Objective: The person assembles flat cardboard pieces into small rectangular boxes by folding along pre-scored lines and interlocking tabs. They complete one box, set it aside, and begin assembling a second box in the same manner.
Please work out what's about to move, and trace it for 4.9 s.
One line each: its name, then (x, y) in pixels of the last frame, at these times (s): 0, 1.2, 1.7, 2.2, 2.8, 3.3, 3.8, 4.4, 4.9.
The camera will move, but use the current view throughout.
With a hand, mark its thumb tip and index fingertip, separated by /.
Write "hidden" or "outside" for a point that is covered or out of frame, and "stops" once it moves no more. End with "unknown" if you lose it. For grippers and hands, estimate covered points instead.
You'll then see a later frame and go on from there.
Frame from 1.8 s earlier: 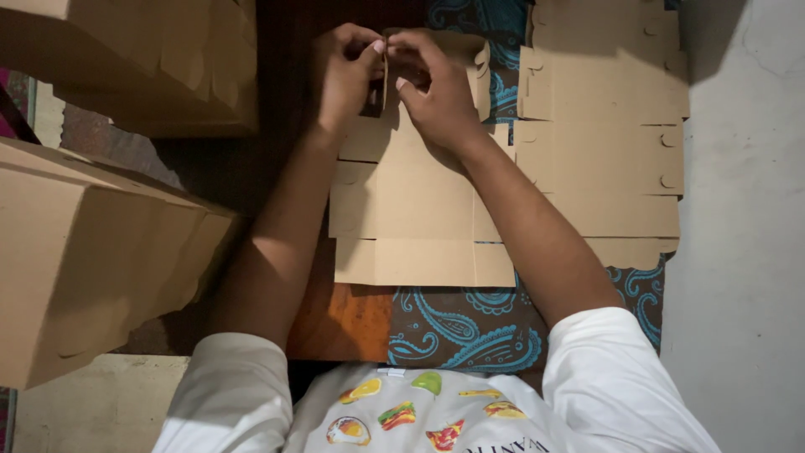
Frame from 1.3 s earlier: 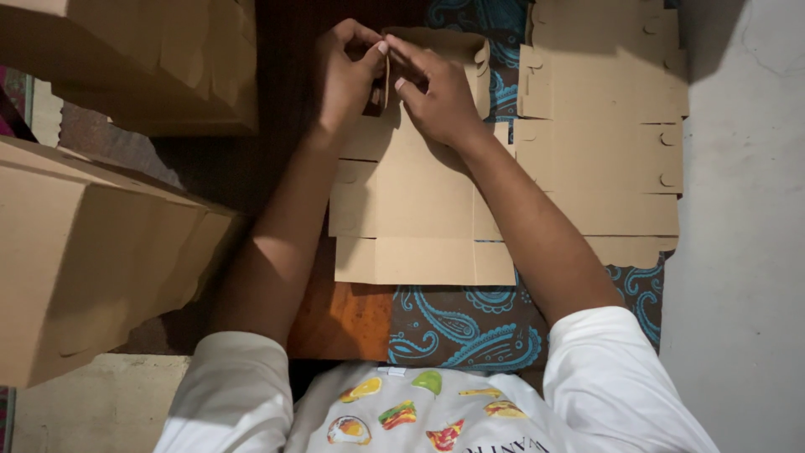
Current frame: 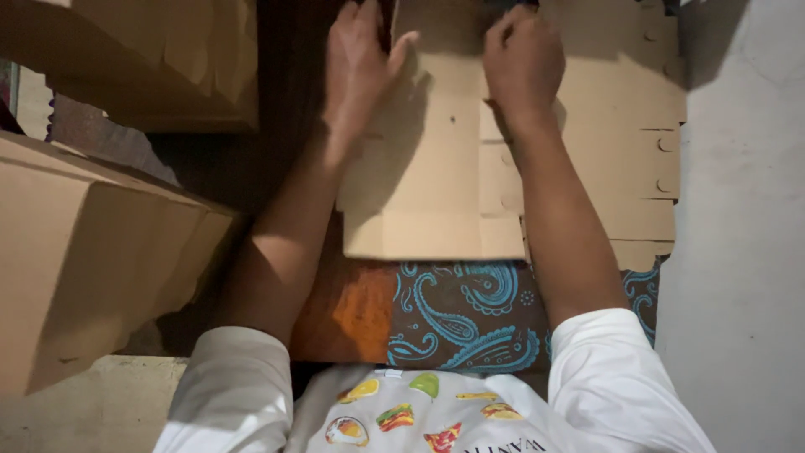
brown folding cardboard box: (434, 130) (455, 103) (434, 114) (432, 117) (432, 124) (424, 128) (422, 119) (423, 116) (428, 117)
left hand: (414, 33)/outside (481, 160)/(476, 126) (453, 125)/(472, 66) (475, 133)/(481, 64) (480, 122)/(462, 90) (455, 107)/(462, 87) (470, 148)/(484, 119) (482, 146)/(487, 109) (485, 146)/(495, 114)
right hand: (512, 18)/(504, 47) (518, 110)/(522, 105) (506, 127)/(506, 122) (501, 135)/(496, 116) (483, 128)/(502, 106) (486, 134)/(484, 126) (480, 144)/(481, 134) (503, 134)/(501, 100) (489, 128)/(499, 113)

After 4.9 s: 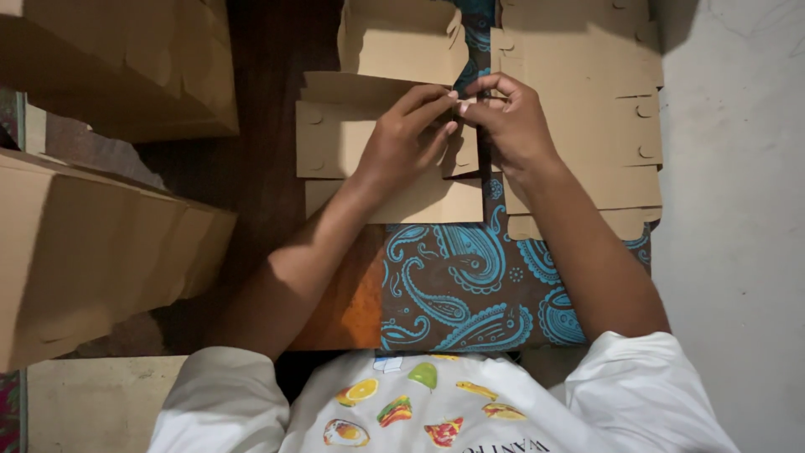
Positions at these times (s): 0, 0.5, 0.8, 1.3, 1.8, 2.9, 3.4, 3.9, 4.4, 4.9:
brown folding cardboard box: (395, 102) (398, 101) (400, 102) (400, 103) (398, 102) (399, 102) (412, 99) (413, 101) (416, 98) (419, 100)
left hand: (453, 125)/(458, 93) (454, 125)/(459, 99) (453, 128)/(460, 103) (452, 128)/(462, 104) (457, 132)/(461, 99) (458, 129)/(459, 102) (441, 129)/(444, 123) (355, 117)/(321, 80) (349, 124)/(320, 86) (333, 116)/(309, 100)
right hand: (456, 108)/(465, 92) (456, 115)/(463, 94) (456, 110)/(466, 98) (467, 104)/(467, 98) (466, 103)/(475, 100) (455, 113)/(467, 105) (466, 102)/(472, 96) (421, 114)/(430, 87) (374, 109)/(362, 97) (376, 126)/(360, 112)

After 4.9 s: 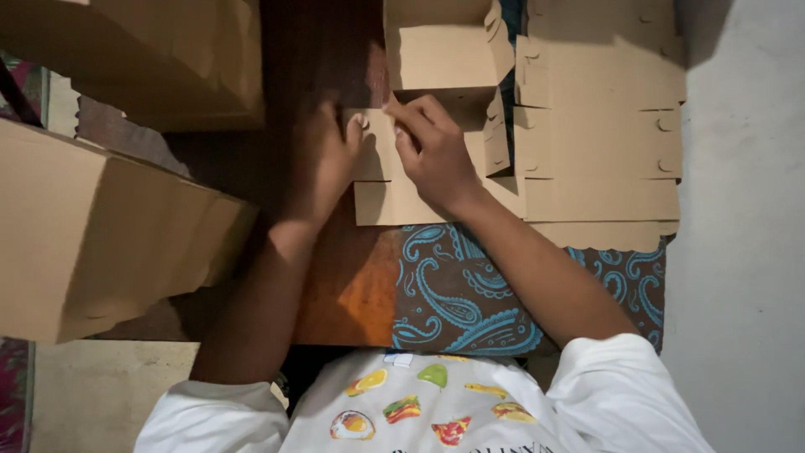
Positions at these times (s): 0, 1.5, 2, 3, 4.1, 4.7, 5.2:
left hand: (358, 116)/(335, 99) (380, 109)/(373, 98) (380, 113)/(374, 102) (385, 108)/(384, 93) (387, 123)/(389, 99) (503, 212)/(495, 204) (502, 182)/(476, 171)
right hand: (403, 128)/(388, 113) (393, 124)/(395, 129) (394, 121)/(393, 125) (394, 119)/(390, 95) (499, 136)/(495, 108) (503, 150)/(497, 133) (492, 163)/(491, 147)

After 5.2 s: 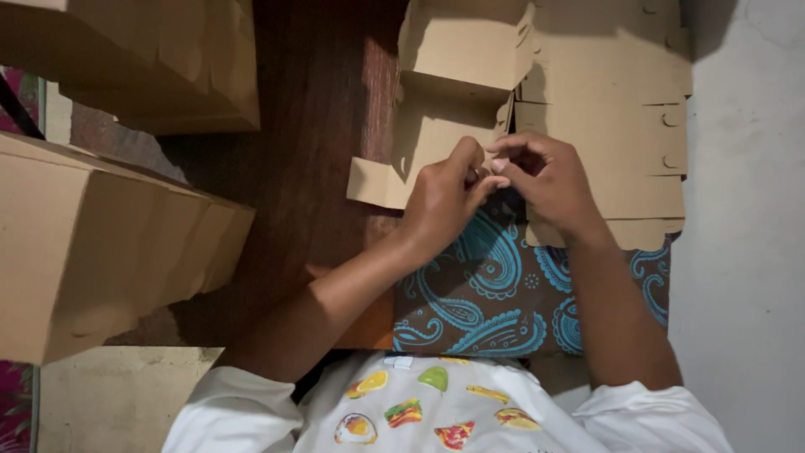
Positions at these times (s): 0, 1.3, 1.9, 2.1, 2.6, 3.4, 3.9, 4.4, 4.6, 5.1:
brown folding cardboard box: (454, 97) (458, 94) (456, 95) (455, 94) (452, 96) (444, 106) (459, 119) (444, 110) (442, 105) (473, 107)
left hand: (502, 183)/(475, 171) (495, 182)/(489, 157) (493, 178)/(489, 156) (493, 179)/(494, 160) (484, 174)/(492, 157) (403, 161)/(367, 140) (397, 162)/(380, 165) (372, 151)/(367, 159) (370, 152)/(364, 156) (404, 151)/(403, 156)
right hand: (492, 163)/(491, 146) (495, 167)/(493, 143) (497, 163)/(493, 138) (510, 164)/(509, 122) (493, 172)/(495, 156) (512, 164)/(519, 158) (374, 233)/(379, 212) (403, 221)/(405, 224) (413, 214)/(413, 202) (419, 170)/(411, 140)

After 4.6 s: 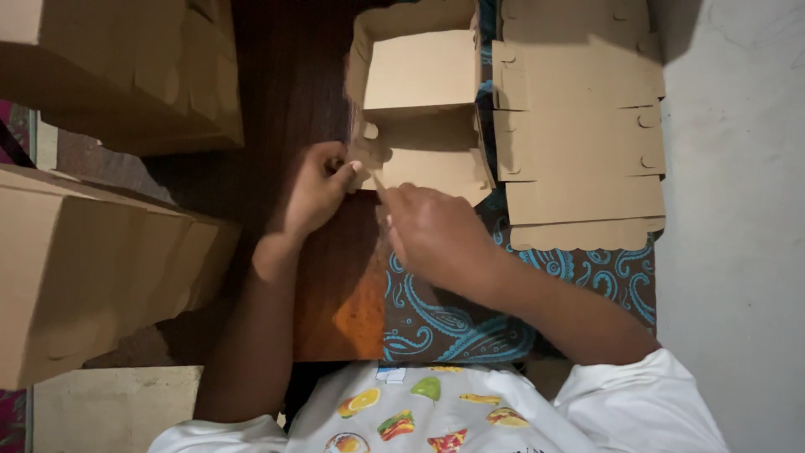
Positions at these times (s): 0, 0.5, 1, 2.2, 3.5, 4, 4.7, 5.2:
brown folding cardboard box: (421, 116) (450, 117) (445, 111) (442, 107) (452, 109) (435, 117) (413, 104) (433, 108)
left hand: (355, 164)/(350, 168) (386, 162)/(386, 167) (383, 156)/(382, 161) (388, 160)/(388, 170) (398, 175)/(395, 175) (391, 171)/(375, 184) (372, 159)/(349, 174) (374, 155)/(352, 168)
right hand: (396, 224)/(395, 212) (400, 180)/(391, 151) (404, 164)/(388, 144) (402, 179)/(396, 158) (402, 185)/(401, 158) (395, 188)/(389, 164) (491, 76)/(506, 38) (486, 98)/(491, 41)

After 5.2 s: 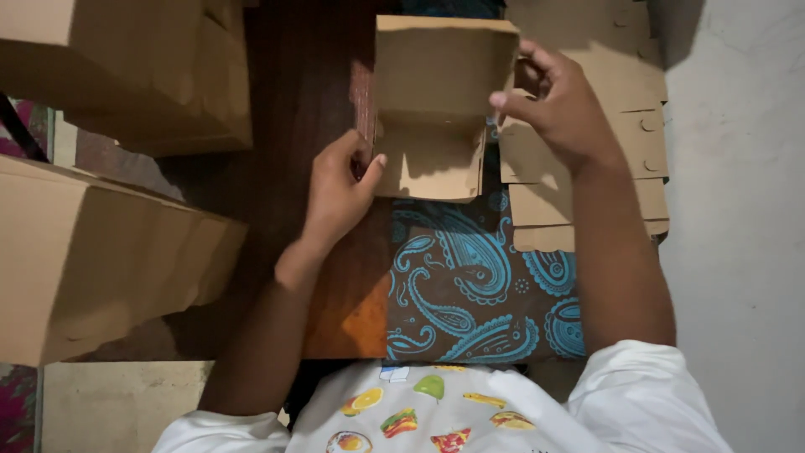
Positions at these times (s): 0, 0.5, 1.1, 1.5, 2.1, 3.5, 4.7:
brown folding cardboard box: (438, 111) (437, 134) (443, 124) (444, 155) (439, 164) (435, 170) (436, 171)
left hand: (380, 156)/(359, 169) (381, 152)/(370, 151) (385, 155)/(385, 139) (390, 162)/(369, 149) (409, 211)/(396, 120) (394, 223)/(403, 130) (399, 222)/(404, 130)
right hand: (490, 100)/(494, 46) (504, 141)/(497, 87) (501, 132)/(522, 79) (496, 154)/(491, 120) (495, 160)/(483, 143) (483, 217)/(480, 178) (490, 211)/(485, 179)

